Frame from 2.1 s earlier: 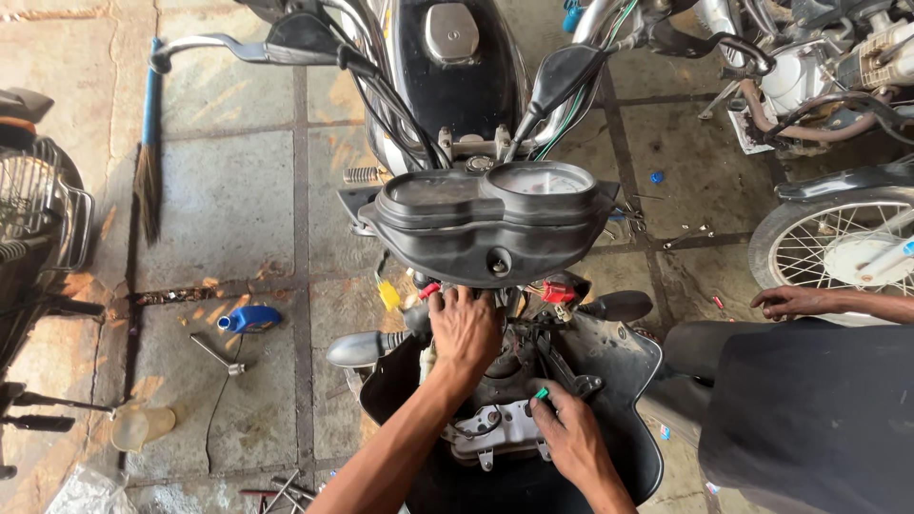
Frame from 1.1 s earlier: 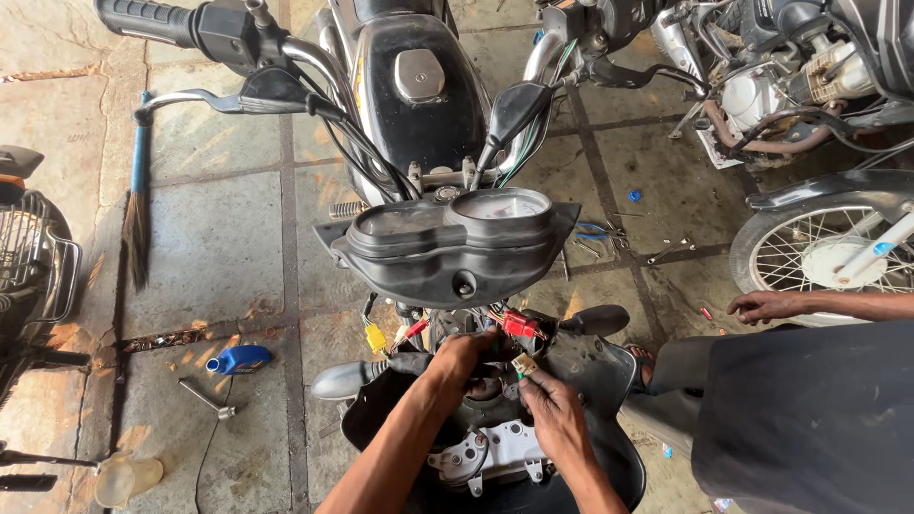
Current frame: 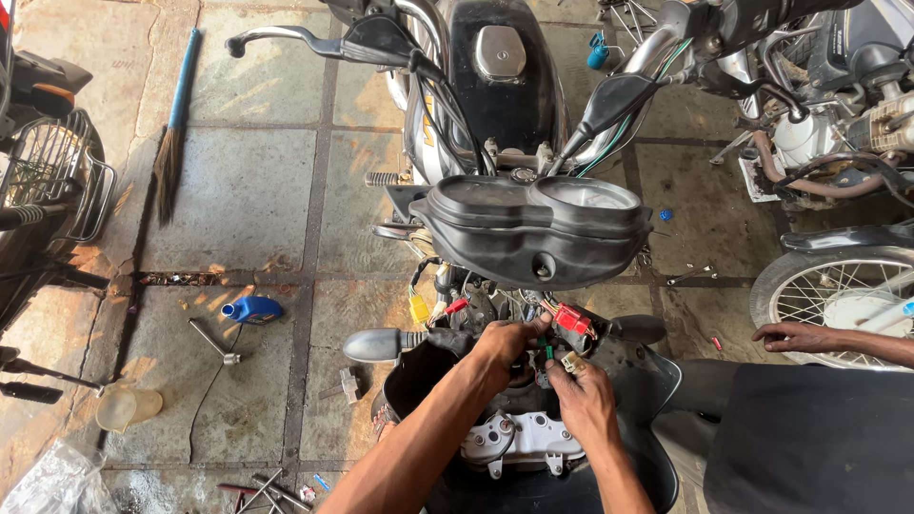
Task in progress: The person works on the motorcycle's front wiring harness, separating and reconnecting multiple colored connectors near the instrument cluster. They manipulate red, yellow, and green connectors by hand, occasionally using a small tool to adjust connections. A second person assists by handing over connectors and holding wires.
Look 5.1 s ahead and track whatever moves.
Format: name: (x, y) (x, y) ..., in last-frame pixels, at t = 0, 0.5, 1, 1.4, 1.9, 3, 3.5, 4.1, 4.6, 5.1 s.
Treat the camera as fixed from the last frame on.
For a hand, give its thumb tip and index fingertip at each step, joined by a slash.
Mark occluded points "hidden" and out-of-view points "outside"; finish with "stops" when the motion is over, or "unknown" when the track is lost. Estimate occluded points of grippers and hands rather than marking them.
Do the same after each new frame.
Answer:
green wire connector: (550, 353) (632, 384) (674, 405) (665, 405) (641, 403) (581, 413) (568, 410) (589, 393) (597, 394) (589, 393)
black wiring harness bundle: (526, 326) (512, 319) (490, 331) (482, 337) (490, 327) (497, 301) (498, 315) (499, 334) (482, 343) (490, 341)
left hand: (550, 313)/(553, 339) (517, 294)/(538, 311) (473, 300)/(487, 305) (446, 333)/(446, 316) (460, 312)/(451, 301) (584, 301)/(583, 297) (554, 352)/(564, 327) (498, 346)/(507, 327) (443, 386)/(453, 379) (504, 394)/(502, 391)
right hand: (552, 361)/(552, 364) (629, 400)/(615, 392) (668, 414)/(653, 406) (658, 415)/(646, 408) (636, 414)/(621, 405) (577, 421)/(566, 415) (565, 415)/(553, 407) (583, 401)/(572, 390) (591, 404)/(578, 388) (582, 404)/(575, 384)

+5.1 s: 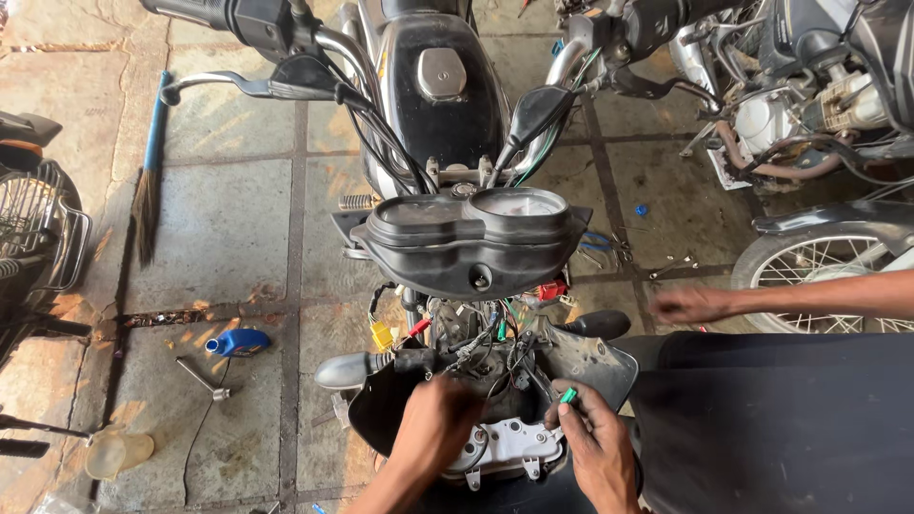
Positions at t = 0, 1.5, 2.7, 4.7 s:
green wire connector: (568, 395) (577, 373) (555, 369) (555, 369)
left hand: (482, 405)/(480, 402) (491, 343)/(500, 352) (428, 403)/(436, 394) (447, 404)/(452, 391)
right hand: (562, 407)/(555, 388) (565, 391)/(579, 355) (575, 385)/(539, 392) (524, 468)/(523, 428)

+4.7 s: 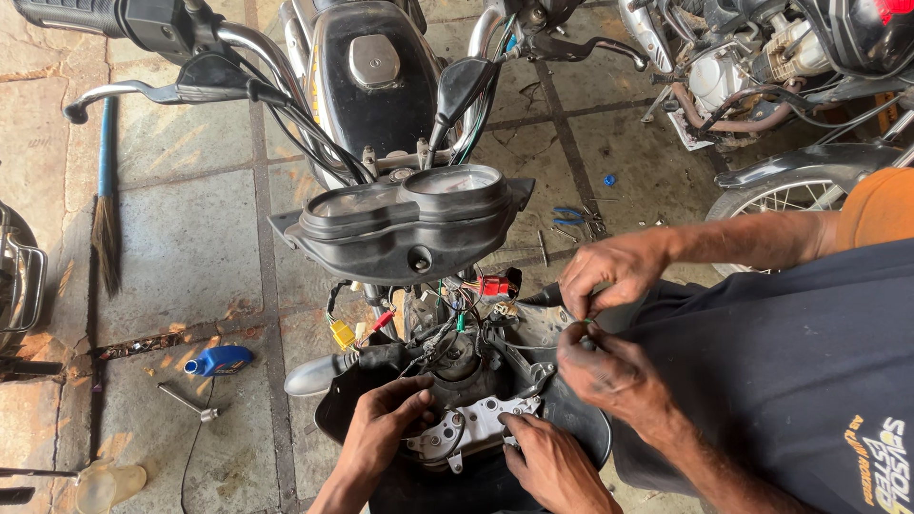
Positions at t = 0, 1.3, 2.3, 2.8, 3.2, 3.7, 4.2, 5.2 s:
green wire connector: (530, 346) (530, 346) (558, 338) (521, 348) (520, 348) (525, 377) (509, 389) (518, 381)
black wiring harness bundle: (437, 343) (436, 343) (434, 345) (434, 345) (434, 345) (434, 345) (434, 345) (438, 319)
left hand: (427, 394)/(433, 381) (431, 394)/(434, 381) (556, 340)/(555, 334) (516, 348)/(522, 357) (519, 351)/(524, 357) (524, 386)/(515, 387) (506, 405)/(493, 395) (445, 324)/(442, 325)
right hand: (510, 446)/(506, 407) (506, 450)/(503, 415) (502, 464)/(491, 422) (594, 370)/(590, 343) (539, 372)/(537, 358) (536, 395)/(531, 393) (525, 406)/(519, 390) (531, 391)/(525, 390)

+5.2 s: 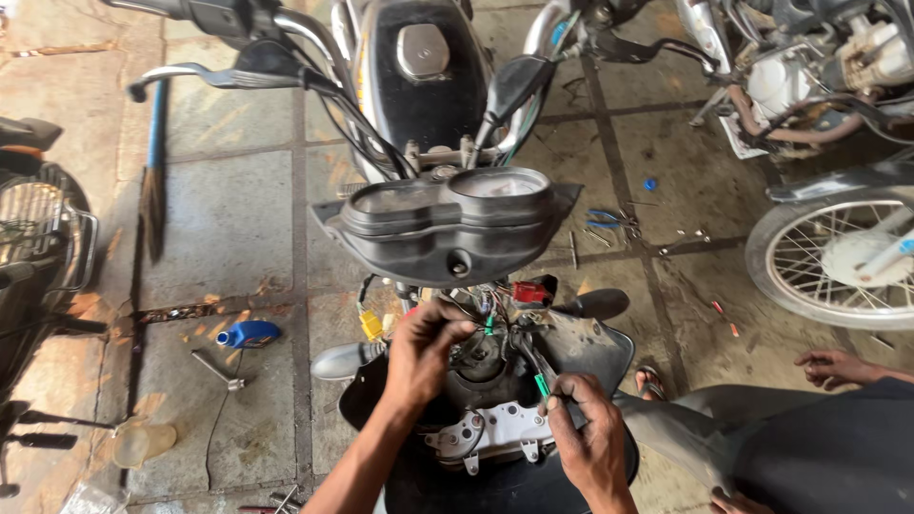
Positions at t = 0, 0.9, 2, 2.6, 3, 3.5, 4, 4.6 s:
green wire connector: (541, 385) (536, 379) (544, 401) (548, 389) (518, 356) (513, 340) (520, 338) (507, 338)
black wiring harness bundle: (466, 317) (478, 336) (505, 345) (479, 360) (480, 346) (472, 333) stops
left hand: (472, 322)/(469, 322) (513, 356)/(515, 344) (501, 377)/(523, 361) (485, 379)/(483, 371) (481, 349)/(483, 351) (461, 363)/(477, 331) (454, 368)/(451, 350) (484, 349)/(490, 349)
right hand: (555, 398)/(548, 396) (544, 387)/(537, 388) (552, 404)/(544, 405) (521, 402)/(517, 381) (498, 355)/(498, 342) (497, 349)/(493, 316) (506, 345)/(503, 337) (497, 347)/(495, 343)

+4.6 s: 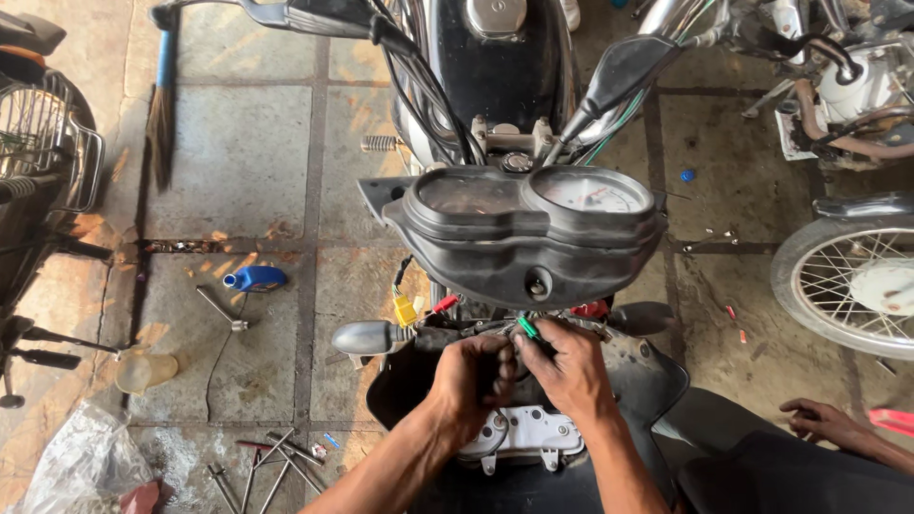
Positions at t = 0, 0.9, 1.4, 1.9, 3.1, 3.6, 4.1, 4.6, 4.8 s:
green wire connector: (527, 327) (534, 322) (542, 321) (536, 321) (575, 395) (558, 390) stops
black wiring harness bundle: (497, 330) (510, 326) (497, 329) (511, 314) (550, 354) stops
left hand: (509, 341)/(513, 341) (501, 352)/(504, 320) (495, 347)/(498, 341) (507, 326)/(507, 329) (533, 363)/(553, 345) (531, 376)/(551, 359) (530, 381)/(553, 367) stops
right hand: (521, 340)/(519, 334) (527, 334)/(522, 321) (531, 334)/(529, 327) (527, 330)/(528, 324) (584, 401)/(558, 400) (568, 395)/(547, 394) (569, 395)/(551, 392) (567, 394)/(556, 403) (566, 393)/(547, 394)

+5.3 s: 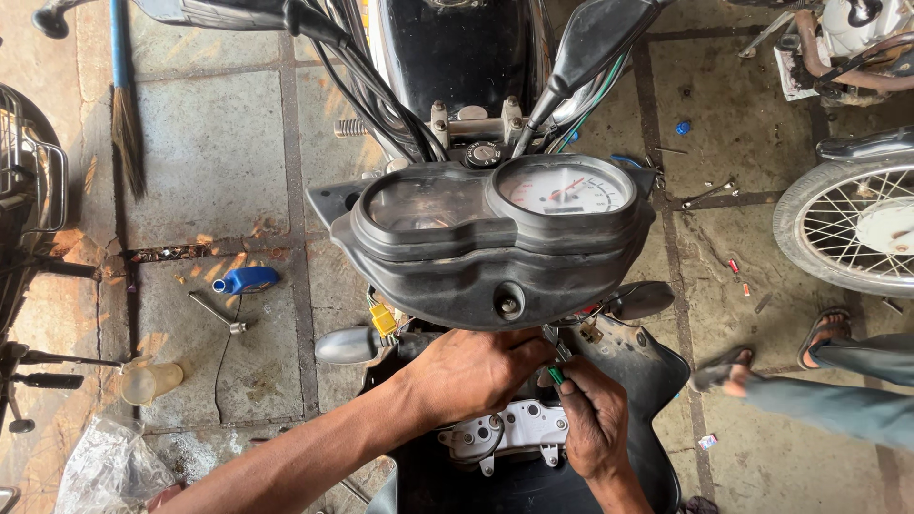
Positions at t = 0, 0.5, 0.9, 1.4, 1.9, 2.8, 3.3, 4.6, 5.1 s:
left hand: (522, 377)/(549, 351) (539, 372)/(543, 351) (536, 372)/(545, 351) (537, 373)/(545, 353) (543, 372)/(545, 350) (537, 365)/(543, 362) stops

